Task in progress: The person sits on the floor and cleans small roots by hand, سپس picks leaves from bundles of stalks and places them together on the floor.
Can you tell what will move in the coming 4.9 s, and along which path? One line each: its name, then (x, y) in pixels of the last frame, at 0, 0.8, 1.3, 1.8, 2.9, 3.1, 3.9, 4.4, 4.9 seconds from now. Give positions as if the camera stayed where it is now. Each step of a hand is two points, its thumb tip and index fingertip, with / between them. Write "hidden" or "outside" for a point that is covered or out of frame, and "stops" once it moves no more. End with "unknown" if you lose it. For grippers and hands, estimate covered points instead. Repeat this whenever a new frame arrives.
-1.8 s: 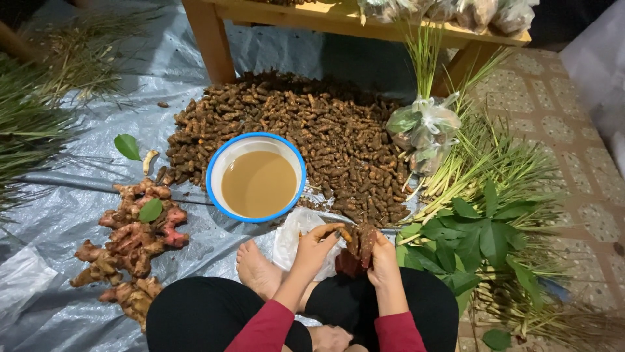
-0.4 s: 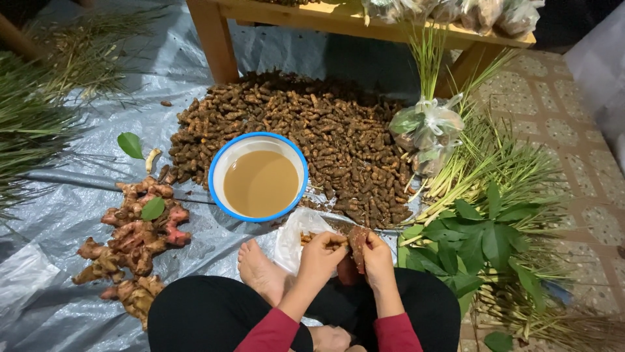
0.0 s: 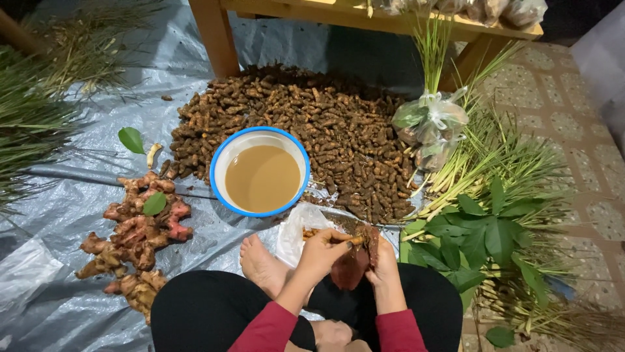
small orange turmeric root: (351, 241) (348, 239) (344, 237) (344, 245) (338, 242) (337, 243) (348, 245) (343, 246) (347, 241)
left hand: (351, 245)/(349, 239) (349, 242)/(347, 237) (344, 233)/(341, 241) (348, 244)/(347, 246) (337, 240)/(339, 242) (338, 243)/(340, 242) (348, 248)/(347, 243) stops
right hand: (368, 228)/(361, 234) (362, 236)/(366, 244) (356, 233)/(362, 245) (363, 230)/(358, 243) (355, 241)/(354, 229) (354, 244)/(352, 234) (362, 227)/(364, 240) (356, 233)/(360, 242) (365, 229)/(366, 239)

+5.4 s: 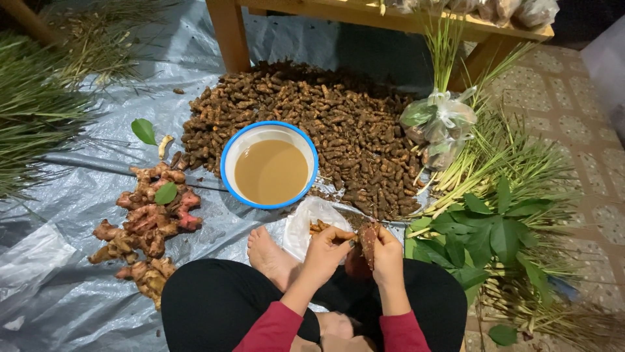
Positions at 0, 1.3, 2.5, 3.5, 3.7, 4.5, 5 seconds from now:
small orange turmeric root: (351, 239) (349, 244) (333, 230) (344, 236) (346, 235) (341, 239) (351, 238)
dark red cloth: (362, 250) (364, 253) (377, 252) (379, 245) (378, 246) (366, 248) (374, 243)
left hand: (354, 240)/(352, 233) (351, 238)/(349, 249) (329, 224)/(334, 237) (342, 234)/(344, 247) (343, 235)/(344, 243) (346, 243)/(346, 243) (348, 236)/(344, 246)
right hand: (368, 224)/(369, 239) (362, 232)/(363, 236) (372, 232)/(367, 232) (375, 231)/(362, 226) (375, 231)/(360, 225) (358, 238)/(364, 252) (373, 230)/(365, 224)

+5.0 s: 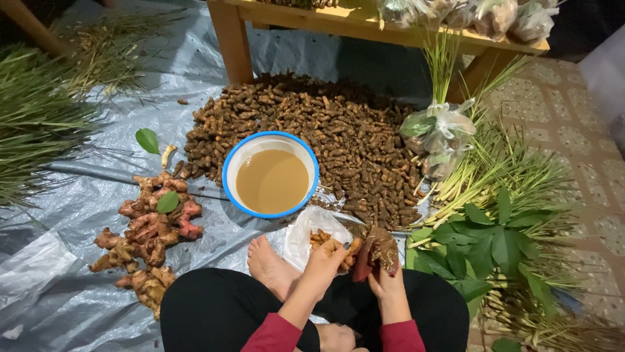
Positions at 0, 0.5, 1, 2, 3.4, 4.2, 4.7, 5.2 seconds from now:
small orange turmeric root: (353, 248) (348, 244) (347, 244) (344, 241) (351, 233) (346, 241) (343, 246) (349, 251)
dark red cloth: (376, 253) (373, 248) (373, 250) (366, 242) (377, 247) (369, 254) (365, 256) (365, 261)
left hand: (349, 246)/(345, 257) (350, 247)/(345, 248) (349, 248)/(344, 250) (350, 246)/(344, 249) (351, 239)/(352, 230) (345, 243)/(347, 236) (347, 251)/(349, 244) (346, 252)/(351, 245)
right hand: (375, 240)/(366, 234) (381, 243)/(371, 231) (373, 246)/(367, 236) (353, 239)/(360, 230) (372, 244)/(372, 230) (367, 249)/(365, 244) (354, 255)/(358, 243) (361, 255)/(366, 255)

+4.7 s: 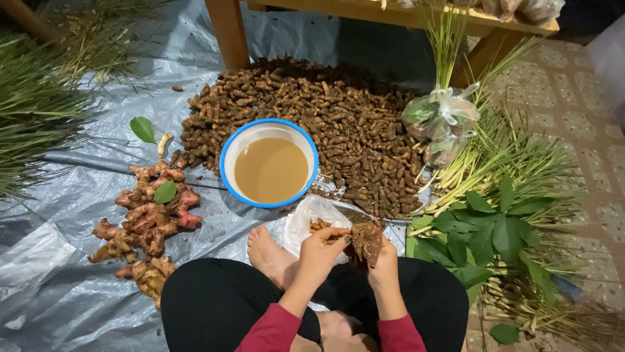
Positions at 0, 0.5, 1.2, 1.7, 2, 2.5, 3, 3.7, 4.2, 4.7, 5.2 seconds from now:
small orange turmeric root: (342, 235) (348, 239) (335, 228) (345, 236) (341, 240) (319, 226) (314, 226) hidden hidden hidden hidden
dark red cloth: (364, 244) (364, 249) (375, 245) (368, 245) (367, 246) (379, 244) (382, 246) (379, 248) (368, 251) (365, 244) (368, 239)
open white plastic bag: (311, 225) (311, 225) (311, 225) (311, 225) (311, 225) (311, 225) (311, 225) (319, 235) (321, 235) (321, 231) (315, 234)
left hand: (346, 239)/(348, 232) (345, 240)/(350, 234) (349, 240)/(349, 222) (348, 236)/(349, 236) (355, 246)/(352, 240) (322, 229)/(320, 222) (311, 232)/(311, 223) (348, 261)/(351, 250) (315, 242)/(293, 229) (298, 226)/(295, 220) (283, 241)/(281, 222)
right hand: (353, 243)/(357, 232) (360, 243)/(365, 243) (370, 228)/(367, 227) (358, 239)/(360, 239) (361, 241)/(363, 243) (395, 221)/(394, 224) (398, 225)/(396, 227) (386, 230)/(384, 231) (358, 236)/(367, 233) (355, 221)/(356, 221) (374, 216)/(373, 216)

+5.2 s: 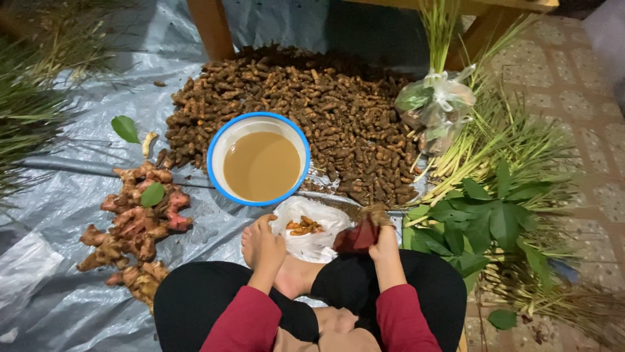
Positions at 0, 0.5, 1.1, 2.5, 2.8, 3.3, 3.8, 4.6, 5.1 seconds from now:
sprig of dark green leaves: hidden hidden hidden (458, 216) (421, 205) (366, 198) (349, 212) (349, 228) (356, 215)
left hand: (275, 239)/(273, 219) (296, 234)/(292, 213) (328, 232)/(329, 232) (350, 227)/(358, 218) (365, 231)/(372, 221) (346, 243)/(344, 258) (338, 237)/(345, 243) (337, 248)/(340, 244) (296, 234)/(299, 212)
right hand: (369, 208)/(368, 208) (369, 216)/(376, 204) (363, 224)/(363, 209) (468, 211)/(471, 215) (443, 200)/(443, 198) (399, 205)/(402, 201) (367, 224)/(370, 220) (334, 240)/(339, 219) (338, 211)/(346, 202)

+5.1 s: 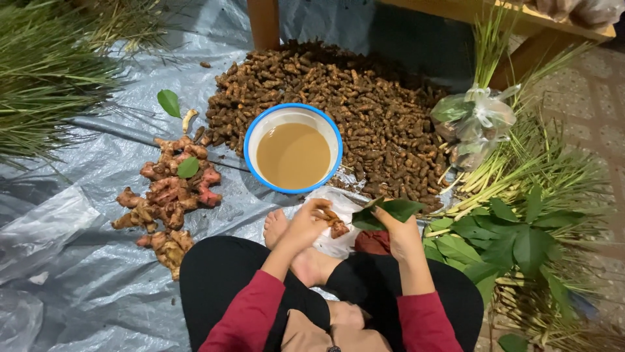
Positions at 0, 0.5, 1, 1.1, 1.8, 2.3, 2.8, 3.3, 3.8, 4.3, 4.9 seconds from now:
sprig of dark green leaves: (386, 213) (331, 207) (321, 214) (320, 217) (323, 216) (327, 213) (341, 211) stops
single lemongrass stalk: hidden hidden hidden hidden hidden hidden hidden hidden (454, 210) (425, 183) (392, 144)
left hand: (324, 224)/(329, 203) (304, 208)/(301, 203) (303, 205)/(302, 201) (304, 205)/(302, 200) (313, 210)/(305, 197) (312, 212)/(304, 197) (322, 211)/(318, 192) (347, 218)/(353, 209) (371, 229)/(376, 224) (363, 223)/(366, 221) (344, 216)/(352, 215)
right hand: (368, 207)/(377, 199) (333, 209)/(343, 203) (331, 219)/(327, 205) (330, 221)/(325, 212) (335, 217)/(336, 205) (340, 208)/(337, 204) (440, 223)/(439, 224) (441, 227)/(443, 241) (390, 227)/(387, 235) (366, 245)/(363, 241) (398, 234)/(398, 233)

